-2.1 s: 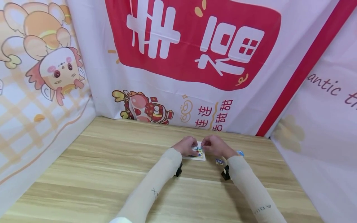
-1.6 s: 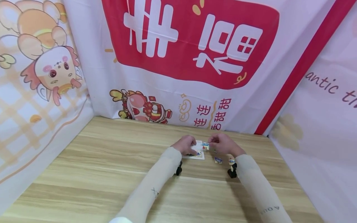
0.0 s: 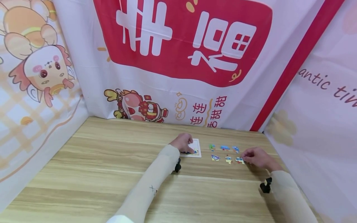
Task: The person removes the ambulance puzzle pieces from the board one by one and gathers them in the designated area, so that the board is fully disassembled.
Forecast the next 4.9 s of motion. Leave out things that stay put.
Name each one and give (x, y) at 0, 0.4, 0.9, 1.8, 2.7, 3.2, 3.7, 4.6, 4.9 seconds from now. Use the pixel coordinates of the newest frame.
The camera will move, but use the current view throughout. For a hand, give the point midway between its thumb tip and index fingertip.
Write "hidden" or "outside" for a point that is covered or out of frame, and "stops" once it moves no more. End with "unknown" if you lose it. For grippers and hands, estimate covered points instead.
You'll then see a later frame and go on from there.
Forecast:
left hand: (191, 147) (190, 147) (189, 145) (179, 149) stops
right hand: (239, 158) (239, 158) (225, 150) (184, 151) (182, 150) (182, 150) (181, 147) (186, 147) (187, 146)

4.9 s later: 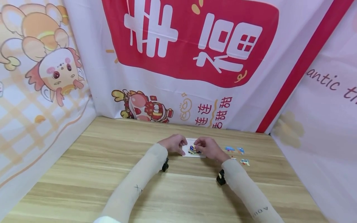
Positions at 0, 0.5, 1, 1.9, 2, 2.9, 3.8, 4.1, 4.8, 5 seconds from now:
yellow puzzle piece with dark blue stripe: (192, 149) (193, 147) (204, 149) (224, 171) stops
right hand: (192, 146) (193, 145) (204, 147) (221, 167) (221, 167) (199, 154) (194, 152) stops

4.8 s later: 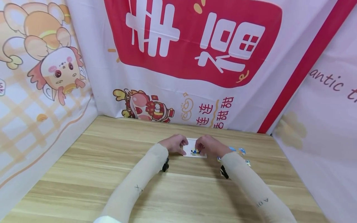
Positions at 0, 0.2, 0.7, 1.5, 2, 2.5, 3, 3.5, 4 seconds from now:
yellow and blue puzzle piece: (195, 152) (196, 152) (198, 152) (200, 150) (221, 158) (238, 172) (238, 174) stops
right hand: (196, 152) (195, 152) (196, 150) (201, 148) (221, 155) (237, 168) (237, 171) (233, 166) (205, 151)

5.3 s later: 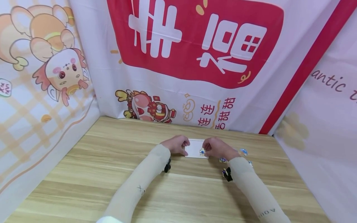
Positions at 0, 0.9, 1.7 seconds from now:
corner puzzle piece with ambulance wheel: (202, 152) (219, 151) (253, 171)
right hand: (201, 152) (218, 148) (251, 167)

